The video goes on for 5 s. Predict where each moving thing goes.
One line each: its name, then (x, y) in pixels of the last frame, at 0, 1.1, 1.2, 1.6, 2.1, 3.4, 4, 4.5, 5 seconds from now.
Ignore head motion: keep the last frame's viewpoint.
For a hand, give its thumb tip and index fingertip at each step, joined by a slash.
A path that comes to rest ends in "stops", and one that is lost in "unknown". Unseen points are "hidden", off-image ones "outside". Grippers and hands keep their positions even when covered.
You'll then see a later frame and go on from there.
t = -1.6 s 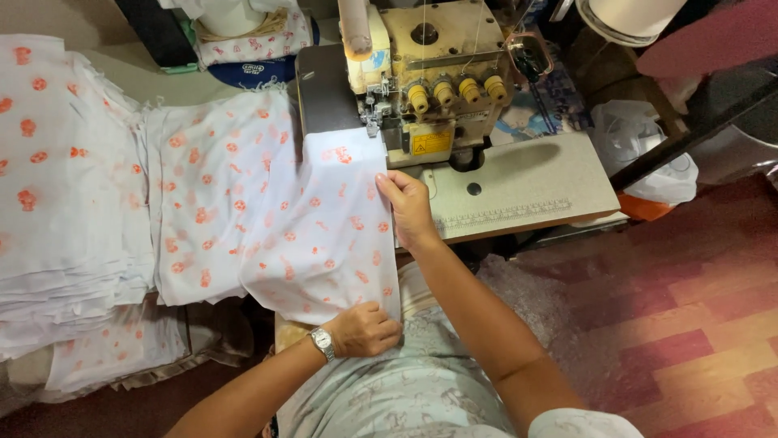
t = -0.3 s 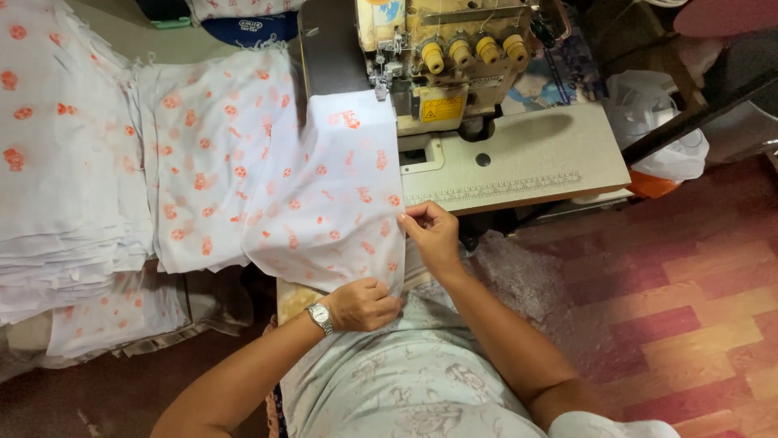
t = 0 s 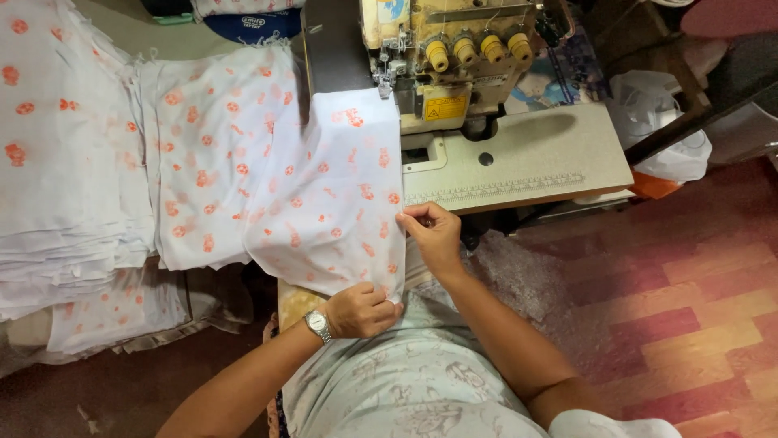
white fabric piece with orange print: (338, 195) (338, 197) (338, 196) (333, 195) (355, 170) (359, 158) (362, 157) (364, 147) (361, 130)
left hand: (401, 310)/(392, 312) (396, 314)/(393, 315) (395, 317)/(392, 319) (340, 290)/(342, 282) (342, 173)/(344, 171) (352, 113)/(352, 110) (354, 111)/(353, 109) (352, 103)/(351, 103) (352, 85)/(343, 92)
right hand: (397, 216)/(404, 212) (401, 220)/(409, 219) (402, 218)/(411, 216) (405, 224)/(392, 218) (395, 225)/(395, 224) (398, 220)/(398, 217) (397, 222)/(398, 218) (397, 211)/(399, 207) (390, 189)/(393, 186)

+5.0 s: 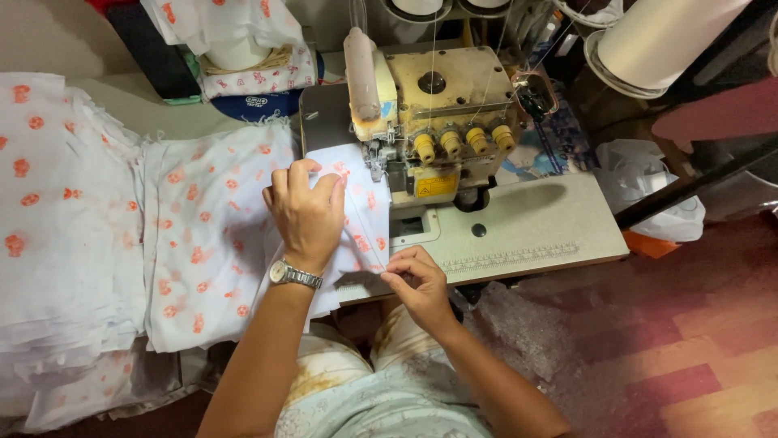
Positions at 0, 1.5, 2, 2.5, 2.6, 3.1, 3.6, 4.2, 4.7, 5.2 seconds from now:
white fabric piece with orange print: (353, 219) (342, 186) (337, 180) (333, 168) (335, 166) (329, 163) (324, 160) (299, 207) (345, 252) (377, 244)
left hand: (343, 178)/(334, 185) (331, 186)/(327, 164) (328, 172)/(321, 153) (324, 160)/(314, 151) (323, 158)/(313, 150) (316, 147)/(307, 152) (305, 136)/(298, 139) (271, 164)/(252, 155) (324, 256)/(334, 255) (351, 261)/(341, 247)
right hand: (382, 274)/(384, 271) (381, 219)/(385, 216) (384, 205)/(381, 200) (384, 199)/(381, 185) (384, 204)/(384, 186) (364, 266)/(364, 267) (365, 267)/(365, 268) (364, 252)/(367, 228) (361, 227)/(359, 217) (404, 200)/(398, 190)

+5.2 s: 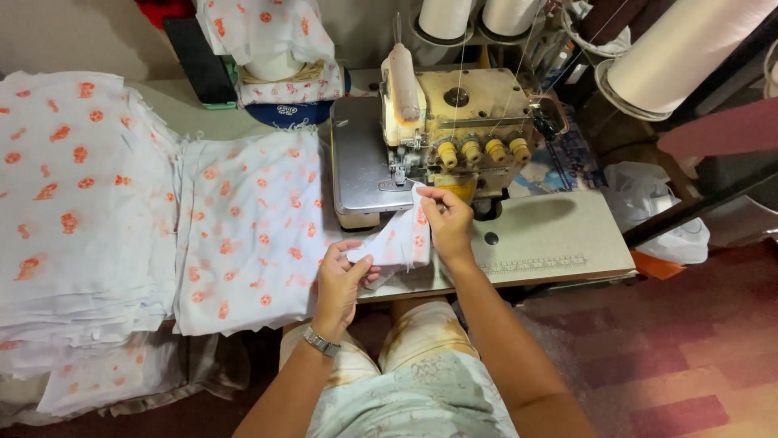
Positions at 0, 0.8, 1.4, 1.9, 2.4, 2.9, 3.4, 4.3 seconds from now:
white fabric piece with orange print: (395, 243) (343, 273) (339, 286) (350, 251) (363, 265) stops
left hand: (370, 258)/(360, 246) (322, 234)/(331, 224) (241, 240)/(235, 224) (299, 194)/(288, 165) (393, 203)/(391, 197) (386, 206)/(386, 207) (382, 210)/(377, 217) (383, 210)/(379, 208)
right hand: (423, 203)/(417, 194) (358, 310)/(373, 265) (432, 233)/(441, 227) (395, 201)/(399, 198) (393, 210)/(399, 195) (401, 209)/(395, 199) (396, 207)/(392, 209) (387, 212)/(391, 207)

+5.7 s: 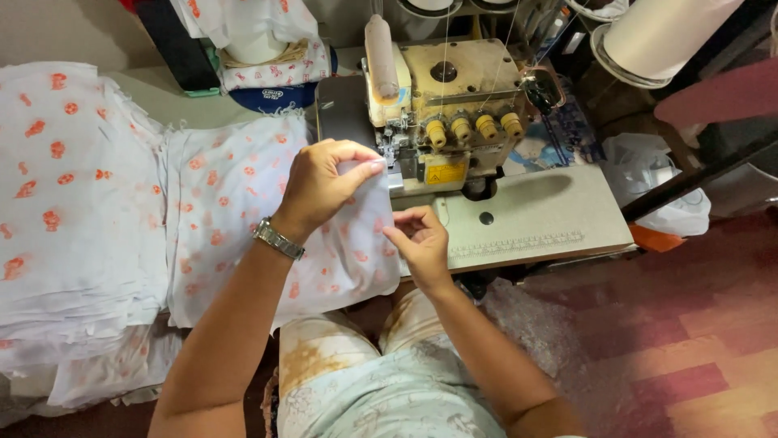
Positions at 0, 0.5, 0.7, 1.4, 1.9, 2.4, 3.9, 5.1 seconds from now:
white fabric piece with orange print: (343, 241) (344, 238) (346, 237) (360, 241) (363, 243) (357, 239) (340, 249) (327, 241)
left hand: (377, 165)/(379, 159) (374, 155)/(375, 150) (374, 152)/(375, 148) (380, 172)/(372, 165) (380, 198)/(380, 178) (379, 190)/(379, 168) (380, 330)/(385, 326) (323, 255)/(327, 263)
right hand: (380, 227)/(395, 216) (387, 234)/(395, 231) (393, 234)/(401, 233) (393, 257)/(402, 251) (402, 260)/(412, 256) (403, 244)/(413, 240) (395, 300)/(379, 308) (334, 273)/(329, 276)

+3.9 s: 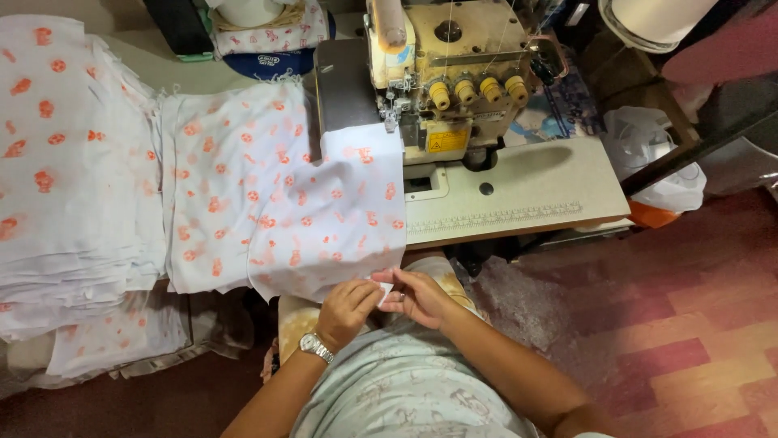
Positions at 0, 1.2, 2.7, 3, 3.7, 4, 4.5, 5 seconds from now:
white fabric piece with orange print: (338, 217) (326, 203) (331, 210) (330, 232) (335, 227) stops
left hand: (378, 296)/(383, 293) (321, 220)/(325, 228) (342, 253)/(344, 253) (396, 317)/(397, 319) (409, 330)/(397, 329) (407, 331)/(396, 330) (406, 330)/(394, 332) (380, 337)/(384, 337)
right hand: (393, 269)/(377, 276) (333, 234)/(329, 237) (391, 189)/(410, 175) (392, 196)/(408, 177) (395, 230)/(403, 225) (396, 241)/(400, 237) (398, 242)/(402, 238) (409, 243)/(400, 245)

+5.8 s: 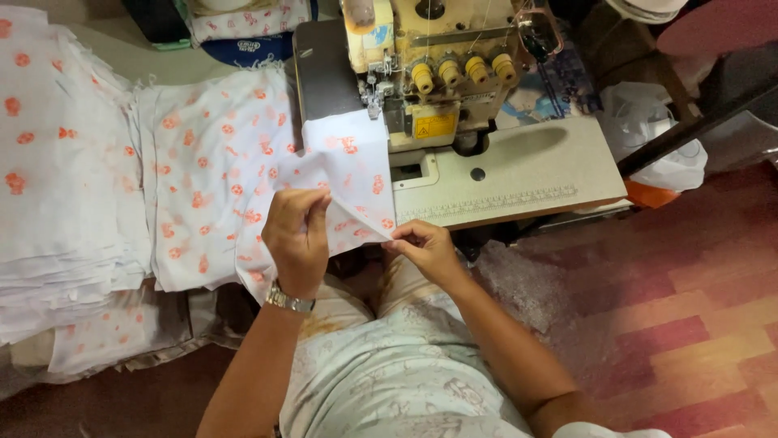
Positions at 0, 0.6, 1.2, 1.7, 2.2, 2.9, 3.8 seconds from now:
white fabric piece with orange print: (338, 195) (354, 186) (355, 183) (354, 182) (352, 174) (351, 150) (343, 123)
left hand: (324, 192)/(323, 192) (346, 140)/(344, 139) (346, 136)/(345, 134) (346, 136)/(345, 134) (344, 128)/(340, 127) (335, 105)/(331, 109) (325, 111)/(326, 90)
right hand: (385, 245)/(387, 238) (388, 243)/(392, 236) (389, 245)/(392, 241) (389, 246)/(394, 241) (389, 232)/(394, 227) (382, 196)/(387, 191) (381, 155)/(386, 151)

